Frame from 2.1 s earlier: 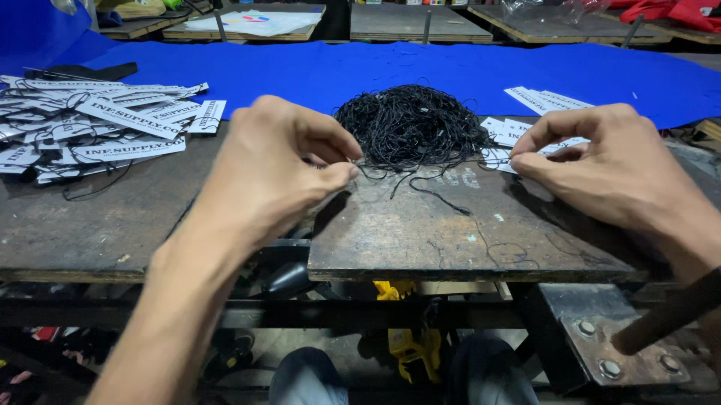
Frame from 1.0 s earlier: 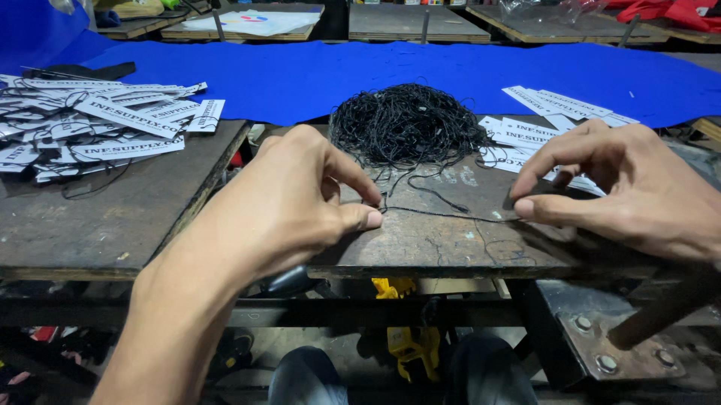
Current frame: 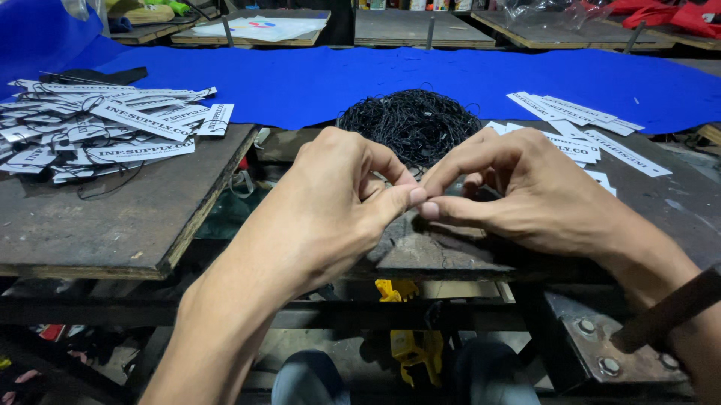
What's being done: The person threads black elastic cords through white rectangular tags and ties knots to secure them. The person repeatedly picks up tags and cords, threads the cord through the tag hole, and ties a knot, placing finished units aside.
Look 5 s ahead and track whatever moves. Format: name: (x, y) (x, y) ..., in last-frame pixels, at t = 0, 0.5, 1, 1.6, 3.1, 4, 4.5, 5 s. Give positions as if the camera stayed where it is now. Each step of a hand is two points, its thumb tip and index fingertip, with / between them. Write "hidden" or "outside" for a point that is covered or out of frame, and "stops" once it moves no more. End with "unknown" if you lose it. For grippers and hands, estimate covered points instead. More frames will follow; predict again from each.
black elastic cord: (426, 207) (441, 193) (438, 201) (445, 191) (435, 213) (457, 212) (485, 196) (465, 194)
left hand: (420, 189)/(415, 218) (433, 227)/(433, 196) (426, 215)/(418, 164) (382, 202)/(393, 209) (379, 214)/(381, 210) (402, 208)/(413, 208) (495, 215)/(495, 206) (396, 219)/(394, 235)
right hand: (421, 213)/(415, 208) (445, 216)/(442, 211) (445, 218)/(443, 216) (472, 203)/(474, 198) (497, 205)/(495, 202) (500, 197)/(499, 188) (491, 192)/(486, 183) (528, 190)/(526, 177)

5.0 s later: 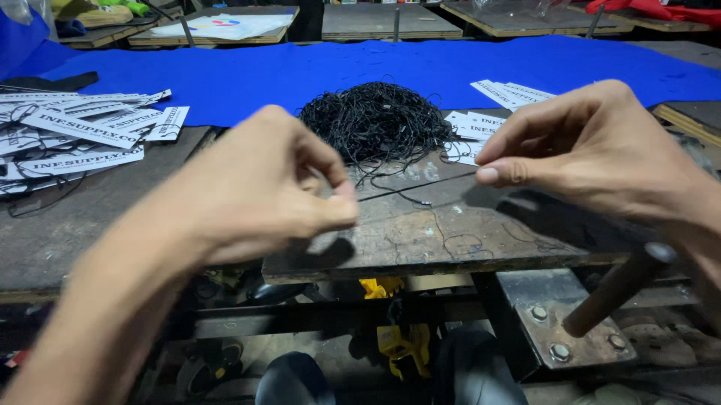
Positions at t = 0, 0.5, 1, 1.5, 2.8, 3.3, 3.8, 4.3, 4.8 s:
black elastic cord: (417, 187) (392, 207) stops
left hand: (342, 216)/(340, 233) (301, 217)/(292, 242) (299, 218)/(296, 236) (362, 152)/(365, 154) (375, 105)/(368, 129) (380, 107)/(374, 135) (356, 146)/(350, 133) (388, 137)/(397, 134) (350, 139)/(357, 128)
right hand: (479, 179)/(477, 166) (485, 211)/(479, 197) (485, 212)/(477, 200) (433, 172)/(430, 166) (383, 125)/(386, 120) (373, 131)/(374, 122) (400, 124)/(401, 126) (406, 124)/(408, 131) (438, 124)/(441, 137)

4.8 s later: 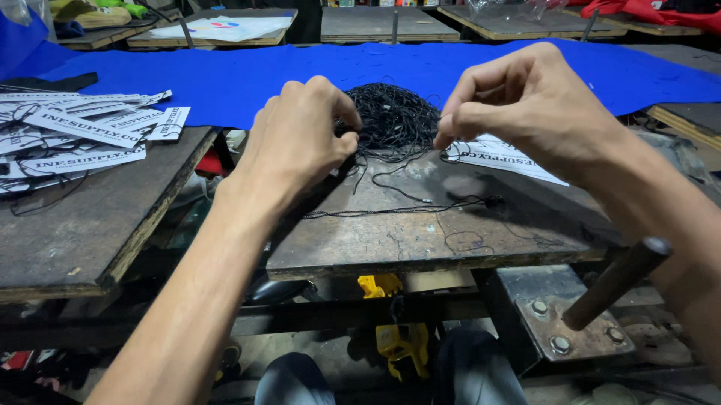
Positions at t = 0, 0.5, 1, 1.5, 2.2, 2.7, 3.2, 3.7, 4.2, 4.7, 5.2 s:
black elastic cord: hidden (407, 137) (404, 121) (399, 120) (395, 122) (400, 123) (396, 133) (390, 134) (397, 137) (450, 144) (456, 157)
left hand: (352, 139)/(359, 129) (370, 144)/(368, 142) (356, 126)/(368, 119) (344, 126)/(356, 119) (335, 114)/(341, 121) (348, 121)/(351, 131) (337, 156)/(345, 145) (325, 137)/(320, 140) (310, 133)/(324, 129) (299, 156)/(317, 135) (464, 156)/(431, 57)
right hand: (439, 124)/(441, 136) (434, 143)/(437, 145) (445, 136)/(446, 139) (446, 134)/(447, 137) (440, 136)/(444, 139) (447, 138)/(449, 143) (452, 132)/(454, 134) (452, 146)/(458, 154) (476, 148)/(478, 157) (493, 144)/(493, 152) (478, 143)/(473, 153)

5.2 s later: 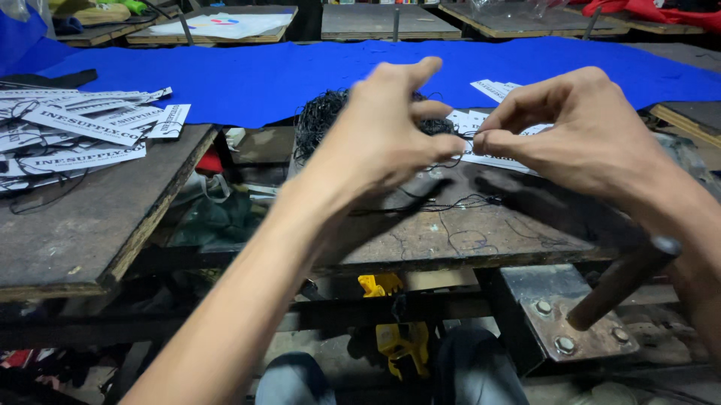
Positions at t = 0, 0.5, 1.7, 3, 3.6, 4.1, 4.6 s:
black elastic cord: (460, 155) (462, 136) (422, 205) stops
black elastic cord: (391, 186) (391, 186) (391, 186) (411, 182) (368, 156) (360, 170) (361, 160)
left hand: (469, 154)/(435, 54) (440, 152)/(443, 149) (327, 210)/(317, 214) (412, 134)/(404, 163) (345, 107)/(330, 127) (382, 142)/(366, 147) (370, 128)/(374, 97)
right hand: (482, 140)/(478, 151) (478, 135)/(477, 143) (513, 215)/(538, 219) (437, 165)/(415, 122) (443, 130)/(442, 127) (453, 123)/(447, 129) (455, 123)/(453, 105)

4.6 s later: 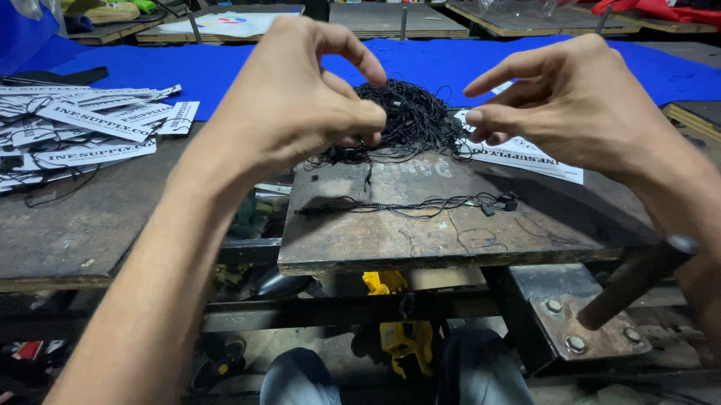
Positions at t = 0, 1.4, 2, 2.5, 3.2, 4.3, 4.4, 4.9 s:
black elastic cord: (371, 158) (385, 157) (417, 154) (419, 185) (415, 205) stops
tangled pile of black cords: (399, 119) (399, 119) (399, 119) (399, 119) (399, 119) (396, 108) (394, 109) (381, 122)
left hand: (380, 126)/(385, 94) (370, 115)/(391, 91) (362, 174)/(358, 157) (331, 202)/(331, 191) (373, 177)/(359, 190) (422, 124)/(408, 163) (415, 120)/(407, 161) (333, 100)/(310, 142)
right hand: (465, 122)/(463, 103) (398, 157)/(407, 173) (496, 154)/(488, 152) (517, 204)/(513, 198) (486, 166)/(494, 166) (390, 138)/(377, 126) (392, 123)/(377, 122) (435, 109)/(429, 122)

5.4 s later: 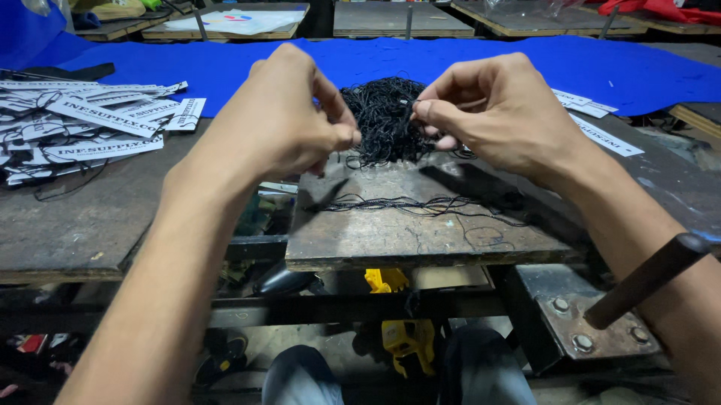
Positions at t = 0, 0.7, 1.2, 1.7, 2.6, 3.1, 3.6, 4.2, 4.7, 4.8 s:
left hand: (350, 138)/(348, 156) (406, 83)/(399, 110) (365, 130)/(359, 154) (390, 117)/(367, 141) (392, 127)/(400, 119) (367, 127)/(363, 124) (412, 126)/(401, 91) (386, 114)/(391, 118) (370, 89)/(372, 104) (370, 79)/(372, 95)
right hand: (414, 109)/(413, 117) (391, 120)/(376, 116) (388, 149)/(403, 155) (408, 138)/(422, 145) (395, 111)/(410, 118) (407, 86)/(429, 84) (404, 96)/(402, 95) (407, 118)/(410, 92) (410, 119)/(399, 92) (397, 123)/(384, 92)

